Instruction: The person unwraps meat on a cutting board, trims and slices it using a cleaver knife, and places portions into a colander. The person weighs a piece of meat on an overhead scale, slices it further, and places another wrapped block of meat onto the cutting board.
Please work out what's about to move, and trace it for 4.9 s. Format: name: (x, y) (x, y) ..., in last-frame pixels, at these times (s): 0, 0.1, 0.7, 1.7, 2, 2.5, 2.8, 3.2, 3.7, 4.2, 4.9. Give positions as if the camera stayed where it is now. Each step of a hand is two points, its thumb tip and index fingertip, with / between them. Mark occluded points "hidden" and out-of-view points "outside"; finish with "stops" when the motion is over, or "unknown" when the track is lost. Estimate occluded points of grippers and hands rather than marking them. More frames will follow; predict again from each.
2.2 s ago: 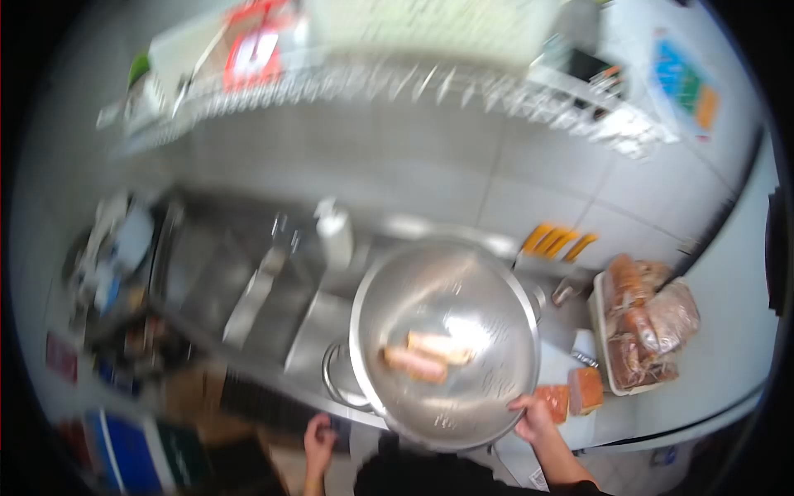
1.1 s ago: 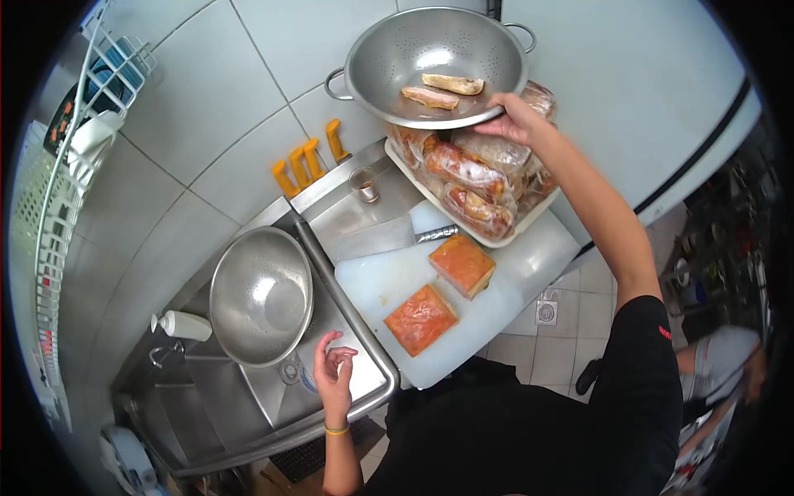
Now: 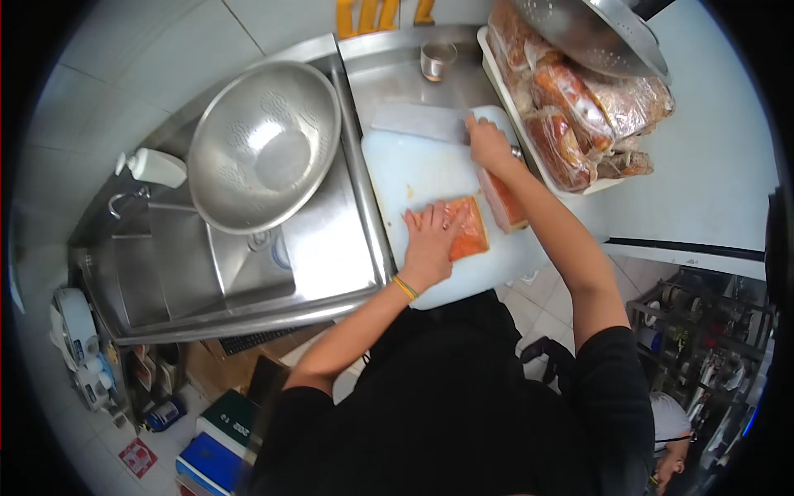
steel cleaver: (432, 123) (431, 123) (464, 138) (460, 260) (461, 258) (442, 273) (412, 278) (438, 271) (451, 260) (453, 275) (433, 245)
orange-skinned cured pork piece: (454, 229) (453, 231) (455, 231) (447, 244) (447, 244) (443, 243) (442, 240) (446, 240) (446, 241) (447, 242) (439, 244)
left hand: (448, 260)/(464, 205) (445, 256)/(463, 205) (455, 261)/(448, 207) (372, 285)/(375, 274) (368, 284)/(370, 271) (429, 232)/(421, 217) (430, 228)/(426, 214) (432, 231)/(433, 217) (413, 229)/(411, 218) (431, 228)/(425, 215) (431, 226)/(427, 209)
right hand: (476, 139)/(471, 130) (472, 138)/(467, 123) (493, 149)/(484, 138) (490, 300)/(488, 281) (493, 300)/(489, 280) (499, 299)/(495, 281) (505, 305)/(498, 284) (504, 311)/(499, 288) (494, 305)/(491, 286) (498, 308)/(494, 288) (477, 289)/(476, 268)

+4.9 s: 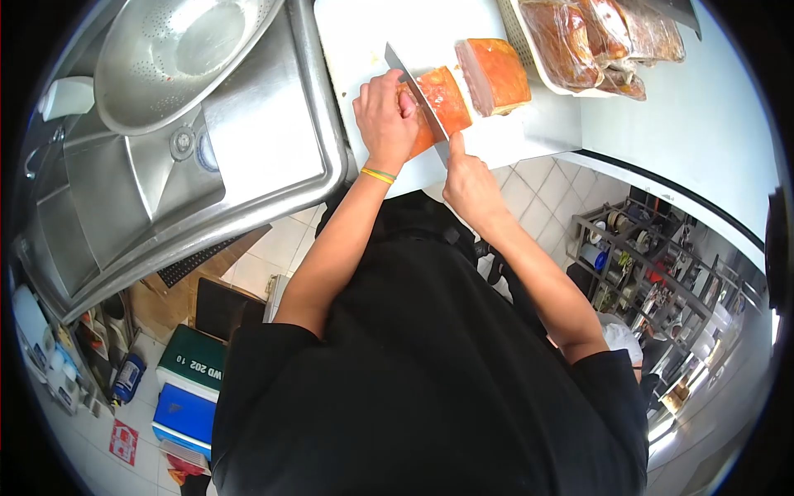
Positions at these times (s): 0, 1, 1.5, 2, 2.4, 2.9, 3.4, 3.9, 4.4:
steel cleaver: (423, 109) (462, 113) (464, 107) (439, 98) (433, 97) (455, 92) (453, 106) (458, 118) (446, 113)
orange-skinned cured pork piece: (412, 118) (426, 114) (427, 118) (416, 117) (422, 113) (406, 103) (402, 117) (407, 95) (404, 119)
left hand: (402, 97)/(400, 74) (414, 140)/(423, 101) (417, 106)/(414, 97) (415, 106)/(415, 95) (416, 108)/(415, 96) (422, 108)/(393, 68) (386, 159)/(426, 122) (408, 102)/(393, 63) (400, 98)/(389, 87)
right hand: (455, 176)/(455, 151) (488, 162)/(486, 133) (501, 165)/(499, 137) (484, 156)/(480, 128) (464, 162)/(463, 130) (476, 141)/(481, 121) (479, 155)/(482, 133) (481, 168)/(484, 143) (474, 180)/(477, 157)

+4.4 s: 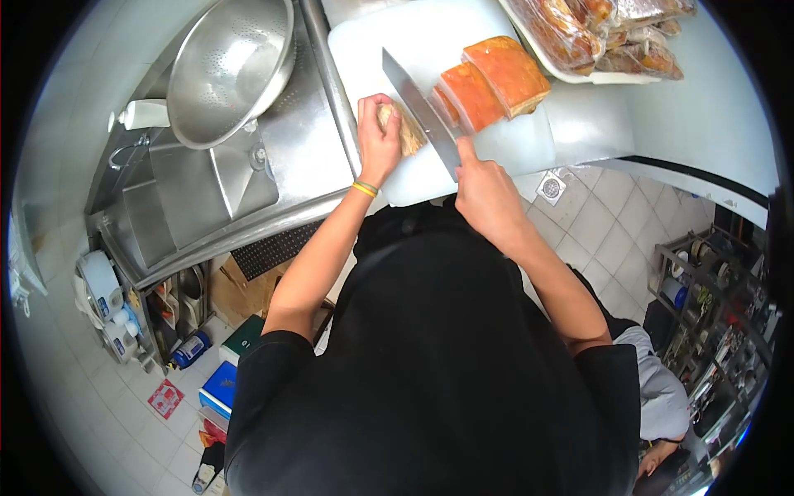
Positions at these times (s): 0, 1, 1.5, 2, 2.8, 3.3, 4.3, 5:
steel cleaver: (426, 118) (422, 135) (414, 118) (443, 117) (430, 125) (420, 109) (500, 102) (547, 107)
orange-skinned cured pork piece: (399, 129) (412, 127) (405, 130) (410, 130) (411, 129) (411, 129) (377, 117) (377, 117)
bunch of pork trimmings: (444, 108) (444, 108) (444, 108) (444, 108) (444, 108) (444, 108) (444, 108) (446, 128)
left hand: (394, 110)/(385, 103) (398, 122)/(391, 110) (398, 121)/(391, 111) (425, 155)/(383, 99) (407, 147)/(392, 98) (409, 148)/(399, 97) (411, 146)/(423, 106) (437, 129)/(442, 122)
right hand: (466, 181)/(465, 157) (454, 195)/(457, 181) (449, 193)/(450, 169) (486, 177)/(481, 150) (464, 195)/(467, 174) (451, 181)/(452, 155) (524, 163)/(532, 150) (563, 171)/(566, 157)

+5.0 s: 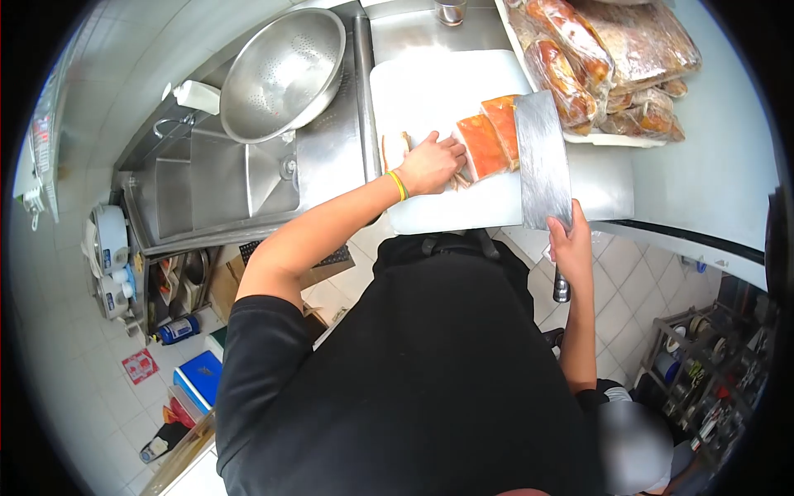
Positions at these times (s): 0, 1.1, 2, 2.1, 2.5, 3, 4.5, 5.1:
steel cleaver: (543, 161) (505, 143) (472, 173) (464, 169) (439, 167) (437, 190) (496, 172) (475, 177)
orange-skinned cured pork piece: (395, 153) (395, 153) (380, 137) (333, 112) (299, 59) (314, 71) stops
orange-skinned cured pork piece: (481, 146) (481, 146) (481, 146) (481, 146) (481, 146) (481, 146) (456, 172) (455, 177)
right hand: (551, 220)/(556, 208) (519, 210)/(528, 199) (492, 214)/(496, 196) (481, 214)/(486, 198) (435, 219)/(445, 210) (435, 248)/(450, 237) (509, 234)/(517, 220) (481, 245)/(487, 220)

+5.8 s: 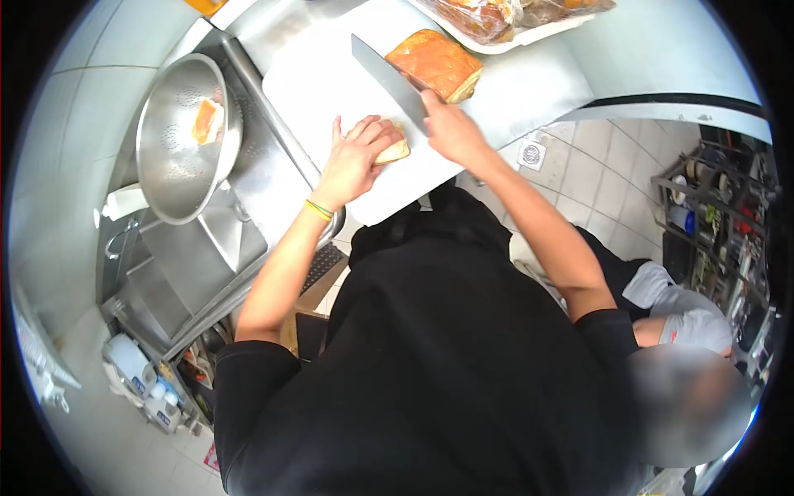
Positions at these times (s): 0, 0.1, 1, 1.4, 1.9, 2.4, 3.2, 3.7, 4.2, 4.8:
steel cleaver: (393, 84) (406, 85) (389, 119) (365, 110) (371, 109) (357, 88) (541, 75) (523, 110) (495, 157) (493, 156)
orange-skinned cured pork piece: (386, 145) (381, 141) (373, 129) (371, 130) (373, 126) (383, 128) (390, 134) stops
bunch of pork trimmings: hidden hidden (402, 89) (402, 89) (402, 89) (402, 89) (420, 117) (411, 121) (419, 116) (374, 66)
left hand: (371, 158)/(397, 137) (354, 160)/(387, 140) (364, 114)/(357, 109) (367, 119)/(360, 107) (366, 119)/(359, 107) (362, 117)/(351, 103) (411, 125)/(421, 97) (397, 125)/(402, 102) (406, 128)/(415, 105) (380, 88)/(377, 86)
right hand: (429, 125)/(431, 103) (445, 125)/(442, 102) (460, 178)/(443, 150) (432, 166)/(420, 142) (433, 169)/(426, 145) (404, 126)/(399, 106) (579, 140)/(580, 125) (572, 156)/(570, 139) (529, 190)/(516, 170) (529, 188)/(517, 167)

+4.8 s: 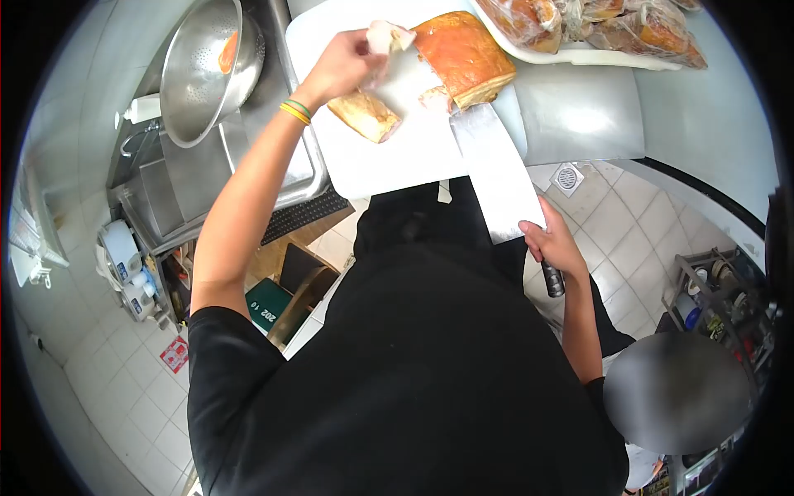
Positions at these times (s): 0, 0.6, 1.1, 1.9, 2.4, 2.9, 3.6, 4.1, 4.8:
steel cleaver: (498, 175) (503, 178) (501, 179) (421, 100) (347, 95) (377, 100) (443, 59) (403, 160) (455, 161)
orange-skinned cured pork piece: (363, 114) (363, 114) (363, 114) (336, 97) (330, 97) (328, 95) (226, 77) (233, 66) (176, 87)
bunch of pork trimmings: (391, 40) outside hidden hidden hidden hidden hidden hidden hidden
thin pale pork slice: hidden hidden hidden hidden hidden hidden (372, 77) (372, 77) (353, 14)
left hand: (387, 66)/(388, 62) outside unknown
right hand: (521, 225)/(521, 196) (523, 229)/(519, 206) (532, 235)/(535, 216) (450, 153)/(455, 129) (383, 162)/(379, 132) (407, 152)/(411, 133) (468, 135)/(482, 102) (395, 225)/(406, 214) (469, 224)/(479, 206)

